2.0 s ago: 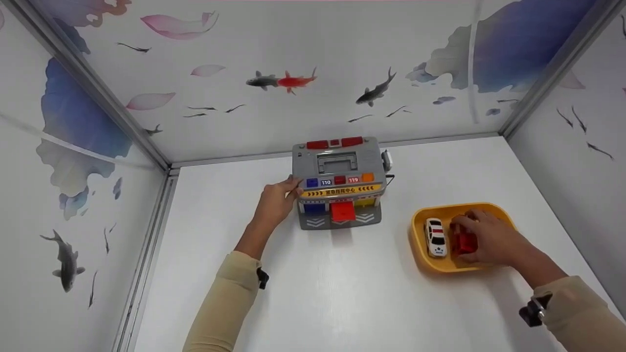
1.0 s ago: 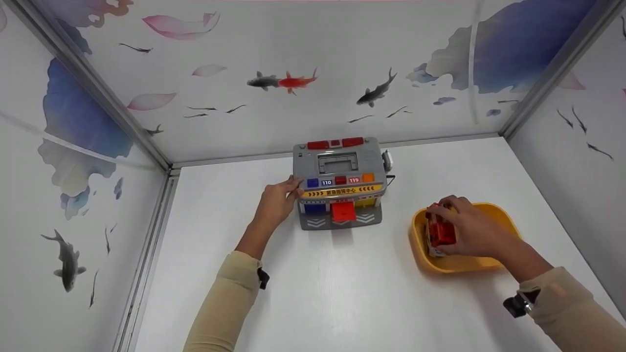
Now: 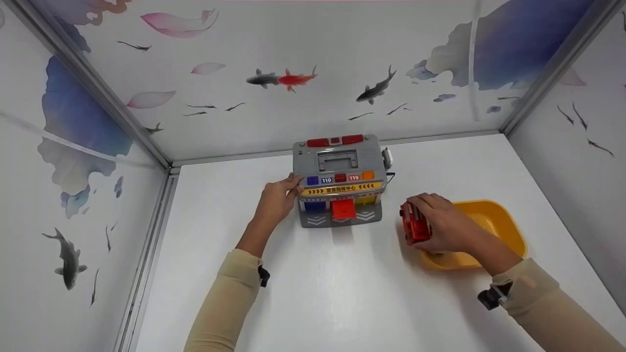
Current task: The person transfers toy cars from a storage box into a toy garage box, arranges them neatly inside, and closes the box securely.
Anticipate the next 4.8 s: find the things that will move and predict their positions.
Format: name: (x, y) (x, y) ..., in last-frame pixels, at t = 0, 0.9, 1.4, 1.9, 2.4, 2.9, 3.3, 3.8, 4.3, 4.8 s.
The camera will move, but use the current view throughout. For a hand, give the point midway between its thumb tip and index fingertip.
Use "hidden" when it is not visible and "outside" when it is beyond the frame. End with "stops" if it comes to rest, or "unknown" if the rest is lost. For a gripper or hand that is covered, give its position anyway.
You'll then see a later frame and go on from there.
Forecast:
red toy fire truck: (416, 224) (396, 226) (386, 231) (377, 235) (368, 240) (359, 242) (354, 240) (350, 237) stops
right hand: (413, 225) (393, 227) (384, 231) (375, 235) (366, 239) (359, 239) (353, 238) (350, 237) (347, 236) (347, 242)

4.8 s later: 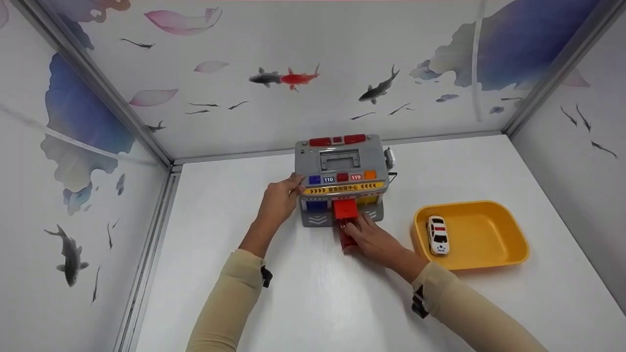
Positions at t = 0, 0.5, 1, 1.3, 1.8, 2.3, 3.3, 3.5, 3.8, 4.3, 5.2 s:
red toy fire truck: (346, 237) (344, 229) (342, 224) (342, 222) hidden hidden hidden hidden hidden hidden hidden
right hand: (349, 242) (348, 234) (346, 227) (348, 224) (351, 228) (348, 235) (350, 231) (349, 229) (350, 229) (360, 225) (345, 201)

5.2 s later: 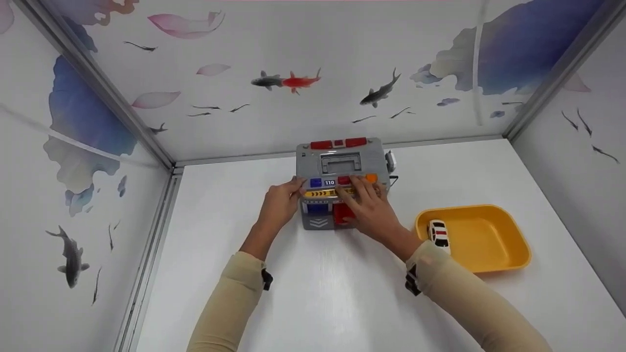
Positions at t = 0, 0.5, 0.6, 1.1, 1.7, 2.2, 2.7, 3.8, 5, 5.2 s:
right hand: (346, 204) (344, 202) (343, 201) (345, 197) (346, 196) (347, 197) (342, 197) (323, 201) (324, 208) (330, 213)

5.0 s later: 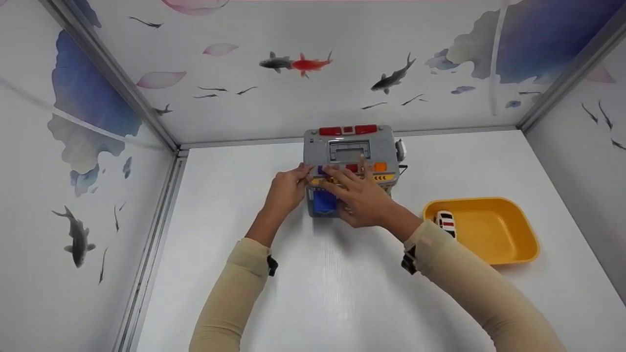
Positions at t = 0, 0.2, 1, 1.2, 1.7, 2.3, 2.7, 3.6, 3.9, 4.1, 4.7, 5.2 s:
white toy police car: (446, 226) (446, 226) (446, 226) (446, 226) (446, 226) (455, 233) (454, 235) (454, 223) (447, 220) (437, 218) (410, 218) (388, 223)
right hand: (332, 196) (337, 201) (386, 213) (401, 213) (437, 223) (441, 236) (439, 240) (439, 230) (431, 225) (422, 223) (398, 226) (378, 232)

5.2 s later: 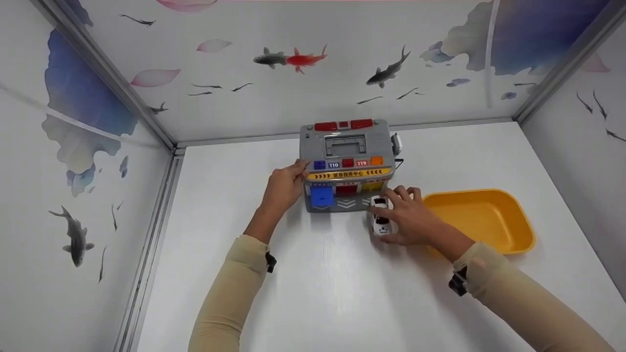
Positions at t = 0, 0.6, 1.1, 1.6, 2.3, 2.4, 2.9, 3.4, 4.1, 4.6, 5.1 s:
white toy police car: (380, 215) (354, 222) (335, 224) (323, 223) (320, 221) (320, 220) (320, 218) (320, 213) hidden hidden hidden
right hand: (375, 225) (350, 231) (332, 233) (323, 227) (323, 225) (323, 224) (323, 220) (324, 213) (328, 210) stops

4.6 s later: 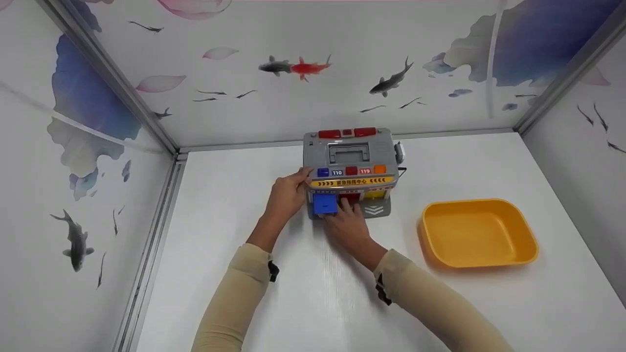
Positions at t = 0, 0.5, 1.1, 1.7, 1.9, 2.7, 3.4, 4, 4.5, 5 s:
right hand: (330, 217) (333, 220) (331, 223) (330, 218) (333, 223) (327, 192) (332, 188) (330, 184) stops

